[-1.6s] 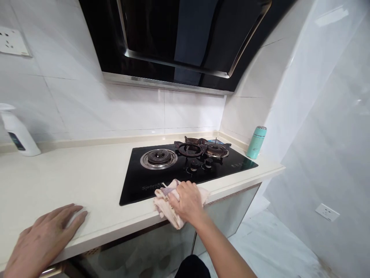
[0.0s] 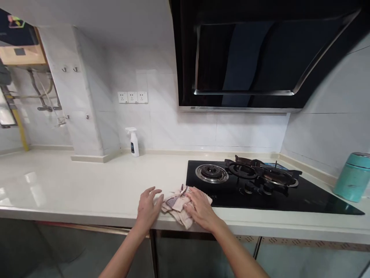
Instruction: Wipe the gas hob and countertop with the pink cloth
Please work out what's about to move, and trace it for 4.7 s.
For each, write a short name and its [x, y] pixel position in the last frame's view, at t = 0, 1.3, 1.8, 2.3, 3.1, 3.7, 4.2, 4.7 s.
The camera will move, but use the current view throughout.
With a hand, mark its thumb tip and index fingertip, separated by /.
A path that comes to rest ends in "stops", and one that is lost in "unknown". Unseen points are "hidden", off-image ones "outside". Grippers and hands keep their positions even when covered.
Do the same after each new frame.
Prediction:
pink cloth: [182, 206] [195, 169] [205, 162] [216, 162] [219, 166] [216, 165] [201, 167] [206, 177]
left hand: [162, 197]/[163, 193] [198, 162]/[198, 163] [214, 163]/[211, 160] [226, 168]/[225, 164] [231, 175]/[229, 176] [222, 166]/[220, 163] [205, 165]/[203, 162] [212, 175]/[205, 171]

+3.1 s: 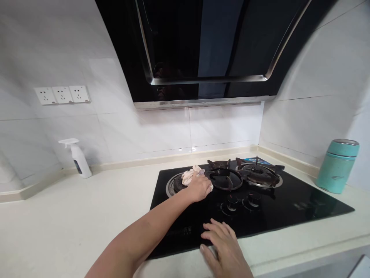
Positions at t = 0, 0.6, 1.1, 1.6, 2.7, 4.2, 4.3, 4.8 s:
pink cloth: [195, 177] [193, 172] [175, 179] [178, 197] [201, 184] [177, 181] [184, 174] [198, 178]
left hand: [211, 187]/[208, 188] [200, 173]/[198, 169] [179, 177]/[177, 172] [186, 193]/[178, 187] [219, 191]/[212, 175] [185, 170]/[184, 172] [192, 171]/[190, 170] [210, 181]/[208, 183]
right hand: [204, 244]/[200, 239] [206, 246]/[202, 240] [207, 240]/[204, 238] [204, 245]/[202, 241] [209, 239]/[204, 241] [203, 254]/[203, 246] [203, 253]/[203, 246] [206, 246]/[202, 241]

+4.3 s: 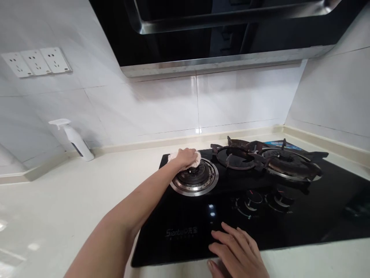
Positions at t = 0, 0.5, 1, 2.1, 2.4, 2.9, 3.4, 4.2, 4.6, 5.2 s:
pink cloth: [188, 159] [206, 165] [206, 179] [163, 221] [157, 237] [169, 237] [174, 235] [92, 266] outside [142, 199]
left hand: [199, 156]/[196, 155] [220, 169]/[218, 171] [202, 189]/[204, 182] [132, 202]/[152, 202] [125, 204]/[137, 209] [184, 261]/[175, 217] [187, 264]/[183, 229] outside/[108, 261] outside [147, 209]/[151, 199]
right hand: [211, 260]/[210, 251] [214, 254]/[209, 247] [216, 255]/[210, 248] [216, 257]/[210, 251] [216, 256]/[210, 250] [216, 254]/[212, 247] [217, 243]/[217, 223] [216, 246]/[217, 224] [216, 247]/[217, 225] [213, 256]/[217, 229]

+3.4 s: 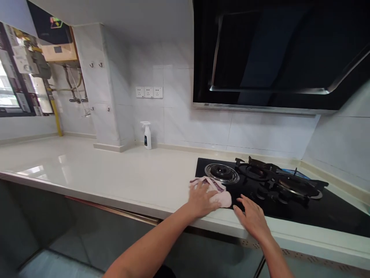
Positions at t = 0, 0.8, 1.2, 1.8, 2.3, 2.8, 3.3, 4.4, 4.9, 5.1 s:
pink cloth: [213, 192] [174, 191] [184, 197] [189, 175] [189, 162] [160, 178] [150, 179] [149, 196] [226, 217] [233, 212]
left hand: [220, 204]/[217, 192] [180, 199]/[178, 193] [187, 206]/[188, 199] [192, 181]/[193, 178] [193, 165]/[191, 162] [164, 184]/[165, 177] [155, 184]/[155, 178] [149, 201]/[151, 197] [228, 240]/[232, 220] [231, 217]/[234, 204]
right hand: [236, 205]/[236, 200] [235, 206]/[236, 200] [235, 206]/[236, 200] [233, 210]/[236, 203] [235, 212]/[236, 204] [239, 222]/[235, 203] [234, 212]/[237, 203] [234, 209]/[236, 200] [239, 204]/[236, 199] [248, 200]/[242, 197]

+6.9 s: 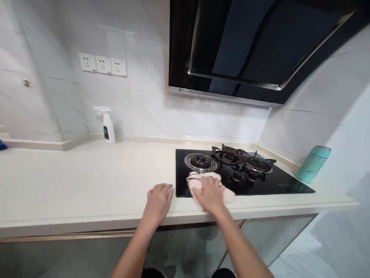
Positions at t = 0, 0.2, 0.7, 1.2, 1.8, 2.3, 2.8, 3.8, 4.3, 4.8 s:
pink cloth: [209, 188] [186, 190] [246, 192] [198, 201] [264, 200] [260, 201] [190, 206] [193, 212] [190, 218] [194, 219]
left hand: [171, 191]/[172, 187] [168, 187]/[168, 186] [172, 191]/[171, 189] [170, 189]/[170, 188] [171, 189]/[170, 188] [173, 190]/[171, 188] [170, 189]/[170, 188] [172, 191]/[172, 191] [176, 236]/[169, 230] [184, 214]/[186, 209]
right hand: [193, 187]/[199, 181] [171, 197]/[175, 187] [240, 190]/[243, 187] [182, 211]/[189, 200] [260, 214]/[260, 195] [253, 214]/[253, 198] [174, 233]/[177, 202] [208, 214]/[208, 202] [206, 208]/[206, 202] [209, 200]/[207, 198]

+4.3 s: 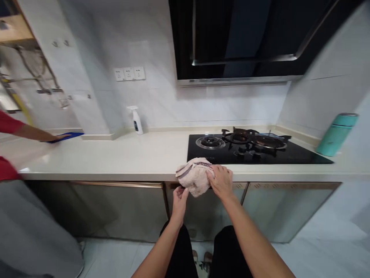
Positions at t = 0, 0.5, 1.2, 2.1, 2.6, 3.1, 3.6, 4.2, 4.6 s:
pink cloth: [197, 176] [199, 175] [188, 162] [207, 169] [134, 171] [186, 175] [154, 174] [162, 171] [210, 171]
left hand: [186, 185]/[183, 184] [190, 169]/[192, 168] [192, 168]/[191, 166] [215, 183]/[213, 169] [144, 180]/[138, 170] [196, 186]/[189, 173] [162, 182]/[156, 174] [173, 178]/[165, 170] [221, 183]/[217, 170]
right hand: [209, 169]/[210, 166] [212, 164]/[211, 164] [218, 160]/[218, 158] [225, 163]/[224, 162] [222, 166]/[223, 162] [222, 167]/[223, 163] [224, 164]/[224, 163] [235, 175]/[232, 171] [236, 176]/[232, 170]

